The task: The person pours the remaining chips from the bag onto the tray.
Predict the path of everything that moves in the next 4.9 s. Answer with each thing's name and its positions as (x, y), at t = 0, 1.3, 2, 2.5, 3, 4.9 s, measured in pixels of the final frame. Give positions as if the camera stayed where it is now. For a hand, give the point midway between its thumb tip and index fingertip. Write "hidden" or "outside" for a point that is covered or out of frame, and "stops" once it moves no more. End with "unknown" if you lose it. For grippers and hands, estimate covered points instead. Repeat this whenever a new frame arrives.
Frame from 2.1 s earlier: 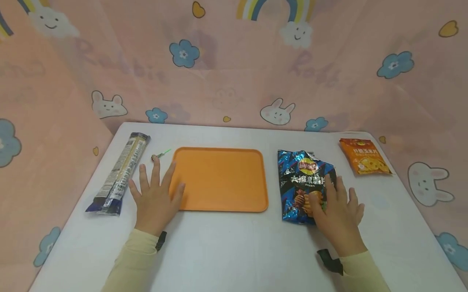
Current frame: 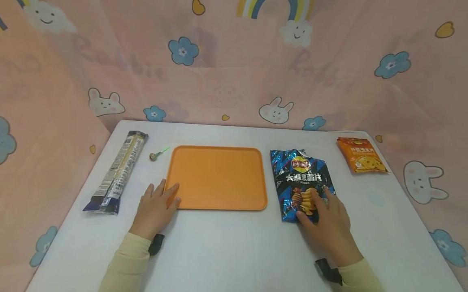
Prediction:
blue chip bag: (302, 186) (309, 169) (337, 165) (279, 144) (225, 151) (227, 155)
right hand: (310, 200) (326, 182) (378, 179) (331, 147) (260, 137) (257, 134)

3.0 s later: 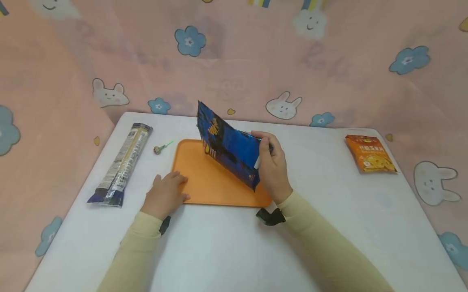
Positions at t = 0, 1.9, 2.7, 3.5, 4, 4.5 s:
blue chip bag: (231, 148) (233, 152) hidden hidden (241, 150) (249, 150)

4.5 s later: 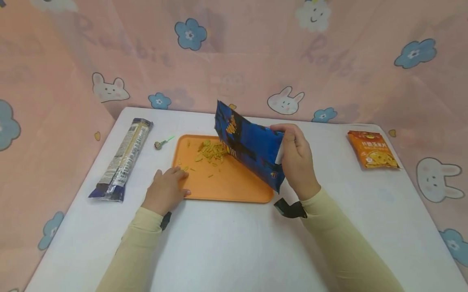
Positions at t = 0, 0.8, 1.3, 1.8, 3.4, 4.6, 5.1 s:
blue chip bag: (250, 146) (255, 145) (258, 145) (268, 149) hidden (273, 157) (259, 160)

